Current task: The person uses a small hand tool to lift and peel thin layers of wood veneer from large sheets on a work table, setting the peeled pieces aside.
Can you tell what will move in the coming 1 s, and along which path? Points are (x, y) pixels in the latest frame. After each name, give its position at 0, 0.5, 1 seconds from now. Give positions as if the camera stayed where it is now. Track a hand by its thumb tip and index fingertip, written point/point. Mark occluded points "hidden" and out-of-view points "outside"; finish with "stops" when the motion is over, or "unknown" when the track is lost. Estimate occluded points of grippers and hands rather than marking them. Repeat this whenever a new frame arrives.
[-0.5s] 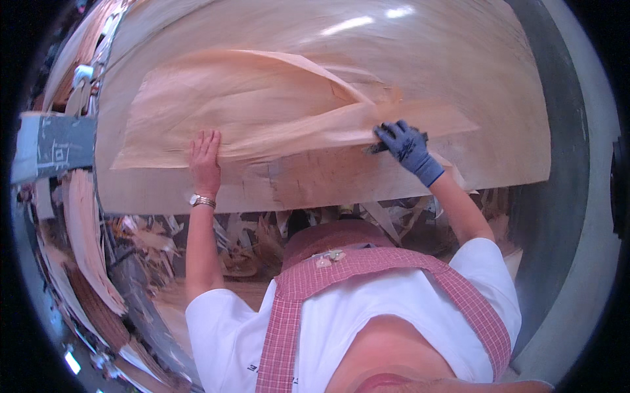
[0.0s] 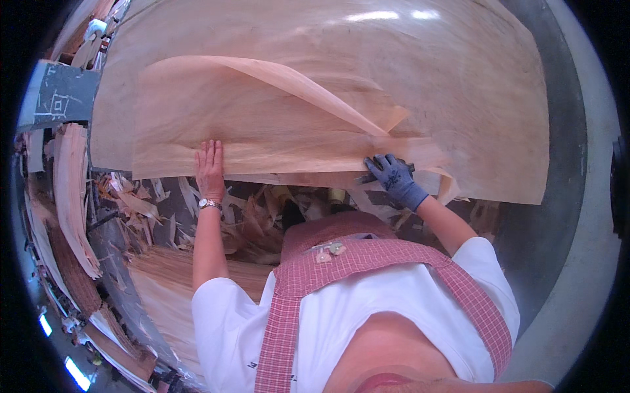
thin wood veneer sheet: (268, 120) (265, 118) (249, 119)
small dark utility knife: (386, 174) (380, 96) (320, 133)
right hand: (380, 180)/(370, 161) (372, 110)/(376, 101) (322, 133)/(316, 107)

